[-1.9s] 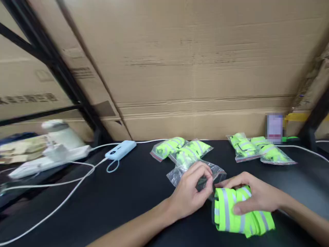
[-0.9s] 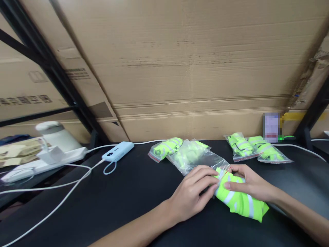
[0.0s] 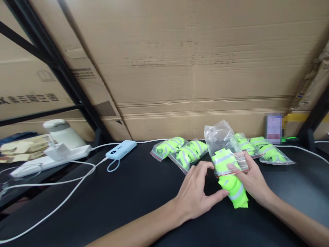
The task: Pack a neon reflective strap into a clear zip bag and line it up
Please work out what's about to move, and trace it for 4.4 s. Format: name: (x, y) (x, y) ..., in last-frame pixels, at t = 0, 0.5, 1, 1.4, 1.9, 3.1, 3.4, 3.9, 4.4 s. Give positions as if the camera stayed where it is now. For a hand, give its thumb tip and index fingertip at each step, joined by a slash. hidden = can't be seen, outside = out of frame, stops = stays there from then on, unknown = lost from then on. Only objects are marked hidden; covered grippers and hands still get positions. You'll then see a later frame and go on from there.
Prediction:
neon reflective strap: (230, 177) (227, 176) (223, 167) (224, 168) (224, 170) (224, 191) (222, 189) (225, 187) (227, 189)
clear zip bag: (224, 149) (224, 148) (225, 145) (228, 147) (228, 154) (237, 217) (229, 216) (226, 217) (231, 219)
left hand: (226, 193)/(215, 172) (234, 210)/(228, 165) (215, 184)/(223, 166) (212, 182)/(225, 172) (215, 185)/(217, 174) (208, 184)/(221, 175) (216, 181)/(222, 171) (217, 182)/(222, 174) (216, 183)/(219, 180)
right hand: (228, 163)/(231, 158) (229, 166)/(230, 159) (236, 164)/(233, 151) (234, 174)/(228, 151) (235, 193)/(227, 160) (229, 180)/(225, 184) (228, 177)/(222, 178) (244, 174)/(234, 171) (231, 184)/(240, 183)

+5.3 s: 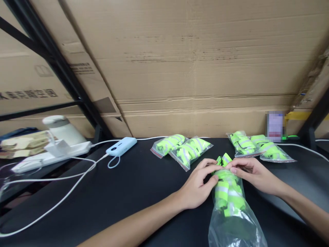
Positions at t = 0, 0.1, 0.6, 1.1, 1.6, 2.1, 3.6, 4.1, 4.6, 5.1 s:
neon reflective strap: (228, 187) (228, 187) (227, 186) (224, 183) (230, 189) (225, 189) (219, 203) (227, 208) (225, 210) (231, 216)
clear zip bag: (233, 211) (233, 211) (233, 212) (234, 209) (246, 213) (235, 212) (218, 210) (228, 211) (225, 212) (232, 214)
left hand: (218, 177)/(226, 171) (219, 175)/(225, 174) (217, 169)/(218, 174) (216, 167)/(219, 169) (219, 176)/(224, 177) (216, 169)/(221, 171) (215, 164)/(217, 167) (216, 162)/(217, 167) (216, 163)/(217, 167) (218, 166)/(219, 171)
right hand: (231, 170)/(225, 170) (230, 170)/(224, 172) (232, 170)/(230, 174) (230, 168)/(228, 169) (229, 168)/(226, 169) (227, 173)/(231, 173) (228, 171)/(227, 176) (228, 165)/(225, 169) (227, 169)/(222, 172) (225, 173)/(235, 186)

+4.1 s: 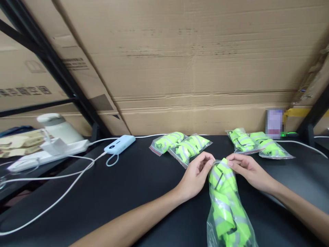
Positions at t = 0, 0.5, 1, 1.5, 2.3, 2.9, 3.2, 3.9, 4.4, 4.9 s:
neon reflective strap: (226, 204) (224, 206) (230, 212) (231, 211) (223, 212) (221, 209) (220, 208) (223, 210) (218, 189) (225, 164)
clear zip bag: (227, 207) (223, 209) (231, 211) (232, 211) (223, 211) (220, 209) (220, 208) (224, 209) (219, 193) (224, 164)
left hand: (215, 159)/(216, 164) (215, 160)/(216, 165) (217, 163)/(218, 168) (218, 167)/(214, 174) (215, 164)/(215, 169) (215, 162)/(213, 168) (214, 161)/(212, 167) (215, 162)/(212, 167) (200, 153)/(201, 158) (200, 153)/(203, 157)
right hand: (227, 162)/(224, 166) (226, 166)/(221, 169) (224, 170)/(234, 183) (226, 170)/(231, 181) (225, 173)/(226, 183) (225, 172)/(232, 184) (225, 172)/(225, 177) (224, 166)/(228, 171) (225, 197)/(214, 167) (238, 161)/(233, 143)

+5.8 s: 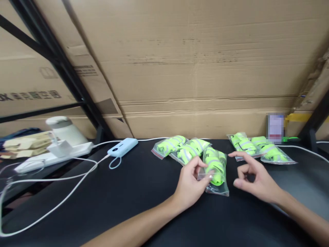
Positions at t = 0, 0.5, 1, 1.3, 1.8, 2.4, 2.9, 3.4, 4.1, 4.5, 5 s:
neon reflective strap: (215, 167) (216, 155) (216, 155) (217, 155) (215, 155) (214, 154) (216, 153) (215, 152) (216, 154) stops
clear zip bag: (215, 171) (217, 159) (217, 158) (217, 159) (215, 159) (214, 157) (216, 156) (215, 155) (216, 157) stops
left hand: (214, 173)/(205, 171) (214, 166)/(217, 157) (212, 168)/(216, 162) (212, 168)/(215, 160) (212, 166)/(214, 170) (213, 166)/(215, 168) (215, 168)/(217, 169) (215, 167)/(216, 169) (212, 174)/(213, 175) (210, 172)/(211, 174) (210, 176)/(208, 176)
right hand: (230, 179)/(228, 157) (223, 164)/(218, 156) (226, 167)/(220, 156) (231, 167)/(225, 162) (228, 170)/(218, 168) (225, 168)/(222, 173) (225, 171)/(222, 175) (224, 171)/(220, 173) (227, 172)/(223, 172) (233, 170)/(227, 169) (237, 173)/(234, 177)

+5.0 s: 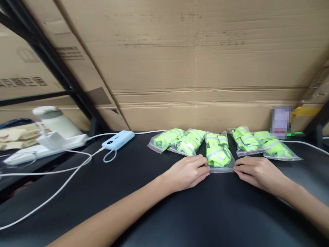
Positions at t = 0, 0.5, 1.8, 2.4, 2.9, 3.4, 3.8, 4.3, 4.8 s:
left hand: (210, 173)/(208, 172) (204, 174)/(207, 174) (204, 176)/(203, 178) (212, 164)/(211, 166) (212, 165)/(212, 168) (209, 164)/(209, 167) (211, 164)/(209, 168) (219, 170)/(220, 170) (220, 170)/(221, 171)
right hand: (238, 170)/(235, 173) (241, 173)/(235, 175) (244, 168)/(233, 170) (240, 166)/(235, 165) (241, 168)/(235, 168) (241, 171)/(235, 170) (242, 168)/(235, 168) (237, 172)/(230, 172) (232, 171)/(226, 171)

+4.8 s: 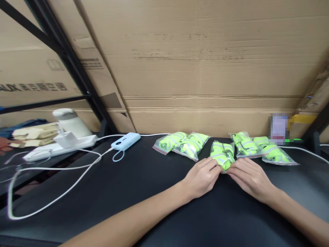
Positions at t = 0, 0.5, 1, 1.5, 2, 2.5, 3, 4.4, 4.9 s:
neon reflective strap: (222, 154) (222, 155) (222, 155) (221, 155) (221, 154) (222, 154) (223, 155) (217, 144) (217, 144)
clear zip bag: (222, 156) (222, 156) (222, 156) (221, 156) (221, 156) (223, 156) (224, 156) (219, 145) (219, 145)
bagged neon strap: (192, 145) (192, 145) (192, 145) (192, 145) (192, 145) (192, 145) (192, 145) (198, 144) (199, 143)
left hand: (220, 171)/(221, 172) (222, 172)/(221, 175) (218, 170)/(221, 172) (222, 171)/(223, 173) (221, 170)/(220, 171) (210, 167)/(212, 170) (212, 170)/(216, 172) (195, 153)/(187, 138) (195, 154)/(191, 140)
right hand: (231, 171)/(226, 172) (230, 171)/(227, 173) (235, 170)/(232, 172) (233, 173)/(232, 174) (234, 173)/(233, 173) (239, 169)/(236, 170) (243, 166)/(239, 172) unknown

